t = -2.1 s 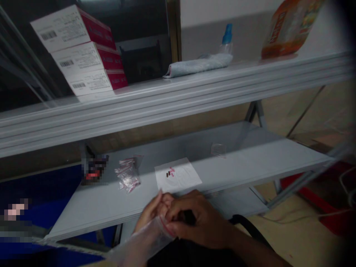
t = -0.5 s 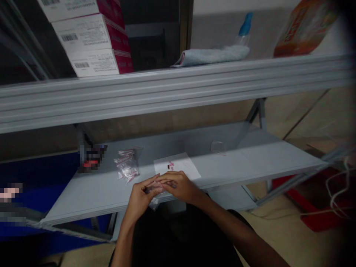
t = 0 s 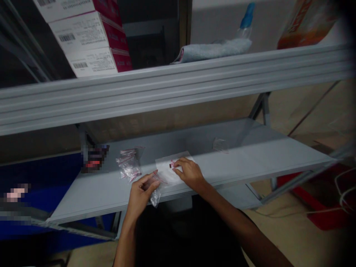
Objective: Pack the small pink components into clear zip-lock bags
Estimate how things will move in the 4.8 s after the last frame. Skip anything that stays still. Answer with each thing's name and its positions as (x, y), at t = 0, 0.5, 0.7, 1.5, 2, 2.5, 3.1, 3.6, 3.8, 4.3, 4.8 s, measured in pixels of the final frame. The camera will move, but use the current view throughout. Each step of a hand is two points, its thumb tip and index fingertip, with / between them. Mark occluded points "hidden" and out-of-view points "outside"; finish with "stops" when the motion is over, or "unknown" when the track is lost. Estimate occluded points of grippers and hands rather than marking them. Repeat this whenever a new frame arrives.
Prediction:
clear zip-lock bag: (156, 191) (159, 193) (159, 193) (159, 193) (159, 191) (160, 192) (165, 189) (163, 190) (163, 190) (165, 188) (165, 191)
small pink components: (173, 164) (174, 164) (174, 164) (175, 164) (175, 163) hidden hidden (173, 164) (175, 165) (170, 180) (163, 202)
left hand: (160, 182)/(159, 171) (165, 185)/(163, 174) (164, 184)/(162, 173) (164, 184)/(163, 175) (165, 183)/(163, 173) (166, 183)/(164, 174) (166, 183)/(165, 174) (164, 180)/(164, 173) (164, 180)/(164, 173) (164, 181)/(166, 174) (164, 180)/(168, 179)
right hand: (175, 168)/(174, 167) (168, 176)/(164, 176) (177, 164)/(169, 160) (181, 163)/(176, 163) (184, 160)/(179, 157) (173, 168)/(168, 166) (171, 174)/(168, 173) (179, 165)/(174, 163) (179, 164)/(177, 164) (171, 174)/(166, 173) (176, 167)/(173, 168)

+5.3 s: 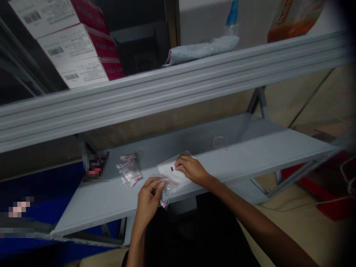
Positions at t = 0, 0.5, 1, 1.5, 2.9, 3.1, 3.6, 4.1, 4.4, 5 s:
left hand: (164, 184)/(168, 182) (163, 183)/(168, 180) (163, 182)/(167, 179) (163, 183)/(167, 179) (165, 184)/(169, 181) (165, 185)/(169, 182) (164, 184)/(168, 179) (160, 182)/(161, 183) (162, 183)/(163, 184) (160, 183)/(160, 185)
right hand: (175, 168)/(175, 171) (177, 165)/(173, 165) (178, 169)/(178, 170) (177, 164)/(172, 163) (178, 167)/(174, 166) (179, 166)/(176, 167) (168, 178)/(167, 181) (168, 184)/(168, 185) (164, 183)/(164, 182) (164, 184)/(165, 186)

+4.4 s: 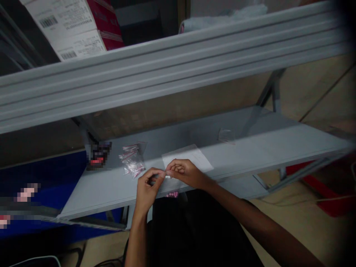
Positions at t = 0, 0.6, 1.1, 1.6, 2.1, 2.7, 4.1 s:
clear zip-lock bag: (170, 186) (170, 186) (165, 182) (166, 185) (166, 185) (149, 172) (137, 169)
small pink components: (172, 195) (173, 194) (169, 192) (169, 193) (172, 192) (159, 175) (146, 169)
left hand: (165, 174)/(166, 175) (163, 174)/(163, 176) (161, 172)/(161, 173) (162, 176)/(161, 177) (161, 177)/(160, 178) (140, 170)/(138, 168) (168, 177)/(163, 164)
right hand: (168, 174)/(168, 173) (167, 175)/(168, 177) (168, 172)/(170, 174) (169, 179)/(169, 181) (168, 179)/(169, 182) (182, 156)/(180, 159) (176, 161)/(176, 163)

